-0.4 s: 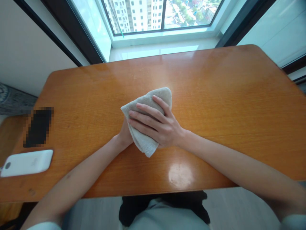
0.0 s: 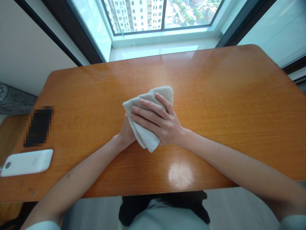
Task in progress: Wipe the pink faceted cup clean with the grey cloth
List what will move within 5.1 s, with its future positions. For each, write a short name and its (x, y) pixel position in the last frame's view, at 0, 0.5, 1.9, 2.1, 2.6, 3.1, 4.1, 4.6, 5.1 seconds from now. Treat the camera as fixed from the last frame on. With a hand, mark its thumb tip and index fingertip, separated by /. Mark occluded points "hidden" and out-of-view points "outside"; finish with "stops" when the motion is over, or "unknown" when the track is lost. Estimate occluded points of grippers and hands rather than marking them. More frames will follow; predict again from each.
pink faceted cup: hidden hidden (143, 118) (144, 116) (145, 113) (146, 112) (149, 109) (150, 107) (151, 107)
grey cloth: (149, 116) (149, 115) (153, 109) (153, 107) (154, 105) (155, 104) (163, 98) (166, 94) (166, 93)
left hand: (171, 119)/(160, 106) (167, 118)/(160, 104) (157, 119)/(146, 111) (158, 120)/(144, 111) (155, 120)/(144, 108) (155, 120)/(145, 104) stops
right hand: (145, 133)/(130, 118) (144, 131)/(130, 118) (149, 124)/(140, 104) (152, 123)/(141, 102) (151, 120)/(143, 98) (156, 119)/(144, 98) (162, 103)/(153, 91) (166, 94)/(159, 101) (167, 94)/(161, 99)

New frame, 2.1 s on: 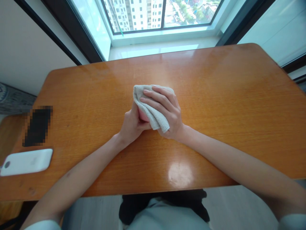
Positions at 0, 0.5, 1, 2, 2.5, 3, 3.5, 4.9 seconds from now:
pink faceted cup: (144, 115) (145, 112) (146, 111) (148, 108) (150, 106) (151, 106) (154, 108) hidden
grey cloth: (153, 105) (154, 103) (156, 102) (163, 96) (166, 93) (166, 92) (171, 94) (151, 113)
left hand: (158, 119)/(144, 110) (155, 119)/(144, 107) (155, 119)/(145, 103) (155, 118)/(145, 100) (154, 118)/(143, 99) (156, 118)/(145, 100) (156, 123)/(148, 98) unknown
right hand: (152, 122)/(141, 100) (151, 119)/(143, 97) (157, 117)/(144, 96) (162, 101)/(153, 90) (166, 92)/(159, 100) (167, 92)/(161, 98) (170, 96)/(160, 87) (144, 124)/(132, 113)

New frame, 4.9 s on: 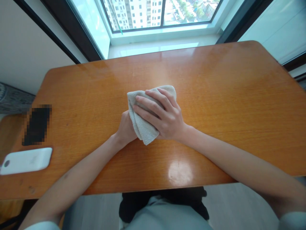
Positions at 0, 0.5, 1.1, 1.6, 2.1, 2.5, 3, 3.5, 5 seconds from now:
pink faceted cup: hidden hidden (144, 114) (146, 112) (148, 110) (149, 108) (150, 105) (150, 105) hidden
grey cloth: (150, 112) (151, 111) (153, 107) (157, 102) (161, 98) (163, 94) (165, 91) (175, 85) (149, 112)
right hand: (143, 123)/(130, 112) (143, 124)/(134, 109) (149, 117)/(141, 99) (157, 112)/(145, 93) (161, 103)/(150, 90) unknown

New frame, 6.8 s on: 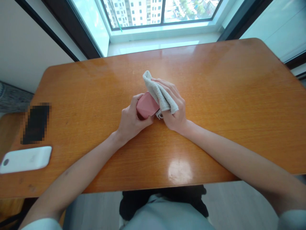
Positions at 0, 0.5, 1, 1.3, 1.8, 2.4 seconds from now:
grey cloth: (161, 94) (167, 90) (161, 93) (157, 95) (155, 100) (155, 98)
left hand: (152, 115)/(145, 98) (150, 115)/(145, 97) (149, 117)/(146, 99) (150, 118)/(145, 98) (154, 118)/(145, 99) (159, 119)/(146, 93)
right hand: (161, 106)/(149, 84) (165, 95)/(156, 83) unknown

